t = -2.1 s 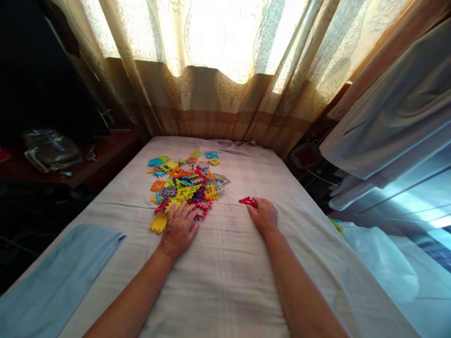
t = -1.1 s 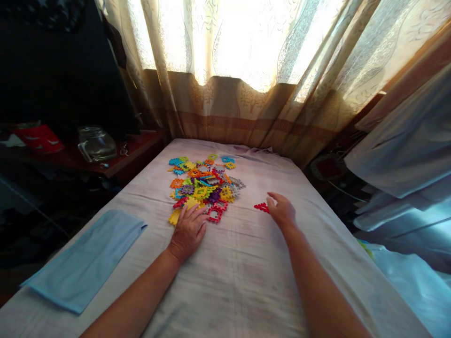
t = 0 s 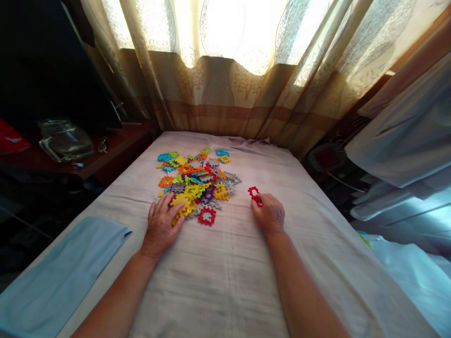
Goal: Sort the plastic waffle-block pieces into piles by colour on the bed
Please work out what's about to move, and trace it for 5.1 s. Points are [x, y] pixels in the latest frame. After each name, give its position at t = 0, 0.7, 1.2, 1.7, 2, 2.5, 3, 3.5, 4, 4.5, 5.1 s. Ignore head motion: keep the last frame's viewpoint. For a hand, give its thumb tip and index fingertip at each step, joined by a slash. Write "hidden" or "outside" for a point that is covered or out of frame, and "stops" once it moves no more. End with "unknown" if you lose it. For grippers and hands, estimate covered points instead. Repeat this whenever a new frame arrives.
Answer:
red square waffle frame: [206, 217] [206, 217] [205, 218] [211, 210] [250, 195] [262, 199] [260, 200] [260, 200] [260, 200] hidden hidden
red waffle tile: hidden hidden [170, 212] [168, 206] [169, 207] [169, 205] [165, 203] [187, 212] [213, 204] [262, 197] [261, 198]
yellow square waffle tile: [166, 222] [166, 222] [166, 222] [166, 222] [166, 222] [166, 222] [166, 222] [161, 223] [157, 224] [151, 225] [145, 227]
left hand: [179, 216]/[183, 206] [180, 216]/[176, 199] [177, 213]/[175, 205] [168, 210]/[164, 204] [168, 214]/[165, 210] [166, 210]/[167, 206] [159, 207]/[162, 203] [180, 216]/[182, 208] [196, 225]/[198, 208] [184, 218]/[182, 208] [187, 216]/[183, 204]
right hand: [254, 201]/[254, 200] [254, 201]/[253, 201] [208, 227]/[209, 212] [217, 213]/[215, 214] [258, 194]/[255, 199] [273, 197]/[269, 203] [275, 197]/[273, 198] [219, 209]/[215, 203] [221, 206]/[216, 204] [271, 202]/[267, 195] [200, 212]/[196, 202]

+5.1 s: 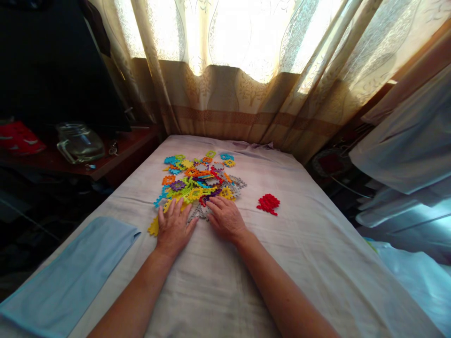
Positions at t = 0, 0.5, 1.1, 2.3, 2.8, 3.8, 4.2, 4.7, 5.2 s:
red waffle frame piece: [205, 200] hidden hidden [268, 200] [268, 200] hidden hidden hidden hidden
red waffle piece: hidden [216, 175] [216, 175] [215, 175] [215, 170] [264, 203] hidden hidden hidden
left hand: [195, 218]/[191, 206] [193, 218]/[190, 206] [194, 218]/[191, 208] [192, 218]/[191, 208] [193, 219]/[192, 208] [229, 179]/[225, 170] [219, 199]/[217, 188] [204, 205]/[206, 196] [204, 208]/[208, 201]
right hand: [208, 214]/[204, 204] [216, 208]/[218, 212] [204, 207]/[206, 208] [220, 179]/[221, 178] [218, 173]/[217, 173] [265, 187]/[262, 189] [256, 185]/[253, 185] [225, 175]/[223, 173] [225, 171]/[224, 169]

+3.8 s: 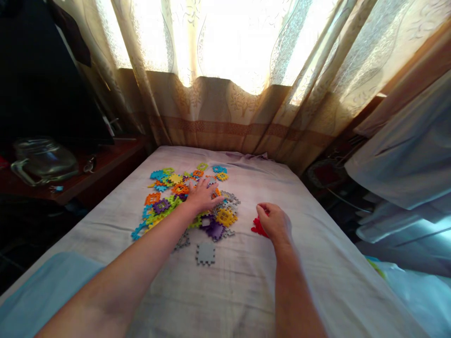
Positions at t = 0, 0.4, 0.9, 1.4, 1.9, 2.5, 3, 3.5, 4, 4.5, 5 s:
red arched waffle frame: hidden [209, 186] [209, 187] [209, 185] [261, 205] [257, 216] stops
red waffle piece: hidden hidden hidden hidden [205, 183] [205, 183] [203, 183] [203, 183] [262, 206] [271, 222] [271, 222]
purple square waffle tile: [215, 230] [215, 230] [215, 230] [215, 230] [215, 230] [215, 230] [215, 230] [215, 230] [215, 230] [215, 230] [227, 281]
left hand: [221, 197]/[217, 186] [208, 222]/[208, 208] [189, 232]/[192, 221] [189, 238]/[194, 229] [190, 237]/[196, 229] [190, 236]/[196, 228] [189, 235]/[195, 228] [190, 234]/[195, 227] [185, 229]/[194, 224] [160, 236]/[156, 222] [198, 252]/[194, 232]
right hand: [259, 207]/[257, 208] [250, 204]/[247, 204] [216, 191]/[214, 189] [217, 187]/[216, 184] [267, 205]/[264, 205] [265, 206]/[262, 207] [211, 190]/[206, 190] [204, 187]/[209, 184] [260, 211]/[265, 208] [237, 220]/[237, 212] [226, 226]/[225, 217]

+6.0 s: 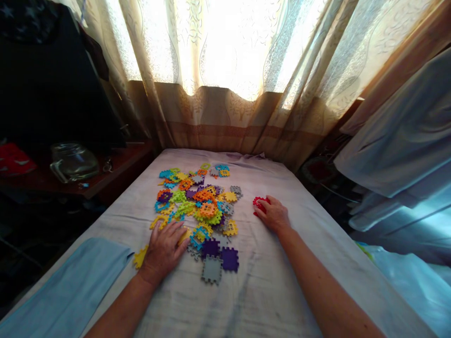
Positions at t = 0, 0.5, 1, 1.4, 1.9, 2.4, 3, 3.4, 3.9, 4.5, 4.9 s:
red arched waffle frame: [259, 202] [262, 201] [271, 192] [277, 182] [276, 179] [279, 182] stops
purple square waffle tile: [229, 259] [229, 259] [229, 259] [229, 259] [229, 259] [229, 259] [229, 258] [230, 255] [255, 234] stops
purple square waffle tile: [211, 249] [211, 249] [211, 249] [211, 249] [211, 249] [211, 249] [211, 249] [211, 249] [211, 249] [210, 252] [250, 230]
grey square waffle tile: [211, 269] [211, 269] [211, 269] [211, 269] [211, 269] [211, 269] [208, 277] [202, 279] [191, 263] [180, 247] [181, 244]
left hand: [187, 240]/[188, 231] [186, 239]/[188, 229] [186, 240]/[188, 229] [184, 242]/[190, 227] [184, 242]/[189, 229] [186, 239]/[191, 230] [214, 282]/[218, 254] [209, 284]/[210, 253] [184, 245]/[180, 228] [185, 247]/[182, 229] [185, 250]/[181, 230]
right hand: [257, 207]/[258, 202] [258, 211]/[259, 201] [269, 192]/[271, 192] [275, 181]/[278, 183] [272, 178]/[276, 178] [260, 196]/[260, 191] [232, 254]/[229, 247] [230, 266]/[227, 251] [254, 237]/[257, 229] [210, 262]/[209, 248] [246, 233]/[249, 225]

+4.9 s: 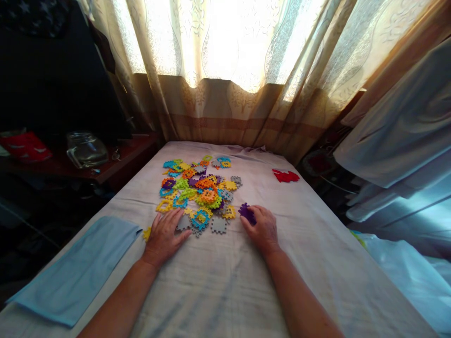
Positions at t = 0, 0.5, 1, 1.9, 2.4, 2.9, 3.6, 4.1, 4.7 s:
purple waffle frame piece: hidden [218, 209] [221, 206] [252, 213] [246, 212] [250, 200] stops
orange window waffle piece: hidden hidden hidden [206, 179] [206, 179] [206, 179] [201, 183] [199, 202] [199, 202]
left hand: [187, 229]/[183, 212] [187, 231]/[186, 214] [191, 216]/[190, 207] [191, 218]/[191, 208] [191, 218]/[191, 207] [191, 217]/[191, 208] [154, 185]/[158, 187] stops
right hand: [243, 216]/[246, 210] [251, 214]/[254, 211] [215, 209]/[220, 202] [254, 219]/[253, 207] [251, 217]/[243, 210] [255, 208]/[252, 196] [197, 184]/[198, 182] [205, 185]/[203, 187] [209, 182]/[213, 177]

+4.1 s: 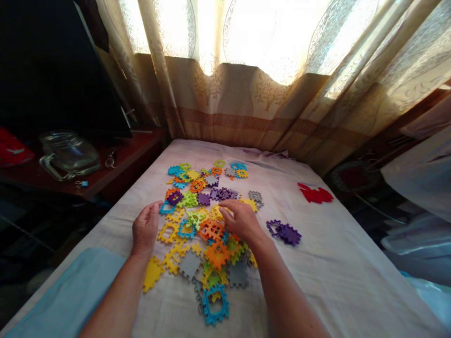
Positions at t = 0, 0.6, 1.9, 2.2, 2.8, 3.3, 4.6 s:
purple waffle frame piece: [228, 194] [226, 194] [281, 222] [281, 222] hidden hidden hidden
purple waffle piece: hidden hidden [230, 197] [231, 196] [283, 221] hidden hidden
right hand: [221, 210]/[216, 209] [223, 199]/[228, 191] [232, 203]/[230, 192] [233, 202]/[231, 192] [290, 223]/[288, 219] [247, 204]/[244, 202] [218, 191]/[221, 178]

